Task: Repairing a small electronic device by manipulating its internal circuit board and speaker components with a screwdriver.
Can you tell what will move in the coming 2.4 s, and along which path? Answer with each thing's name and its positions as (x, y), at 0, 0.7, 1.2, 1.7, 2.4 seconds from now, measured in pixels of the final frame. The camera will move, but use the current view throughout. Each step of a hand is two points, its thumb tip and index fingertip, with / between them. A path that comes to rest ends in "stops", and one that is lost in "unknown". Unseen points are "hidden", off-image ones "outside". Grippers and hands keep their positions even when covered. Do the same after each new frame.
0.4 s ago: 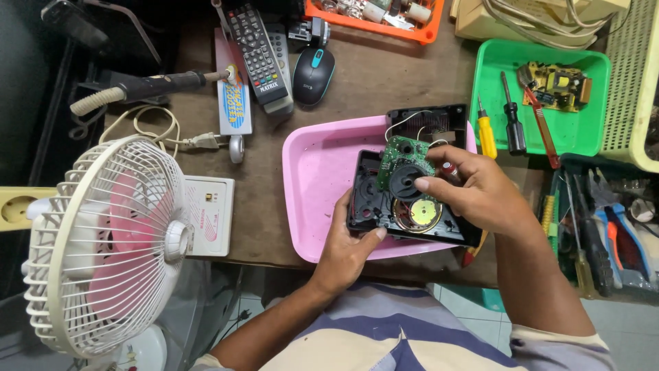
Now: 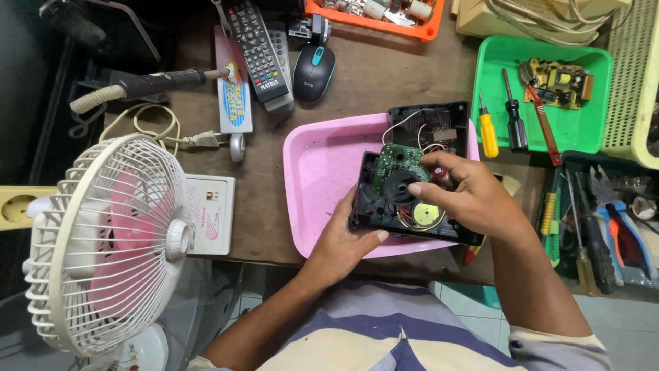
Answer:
green circuit board with black dial: (399, 175) (396, 188) (387, 192) (383, 187) (382, 178)
black radio casing with speaker: (412, 205) (416, 216) (430, 206) stops
small red-capped screwdriver: (441, 175) (437, 186) (421, 192) (458, 209) (406, 232)
left hand: (389, 234)/(366, 179) (382, 206)/(363, 157) (386, 209)/(382, 159) (380, 194)/(373, 153) (377, 183)/(365, 147)
right hand: (420, 187)/(416, 168) (416, 201)/(411, 179) (403, 205)/(395, 181) (432, 211)/(437, 195) (397, 227)/(393, 222)

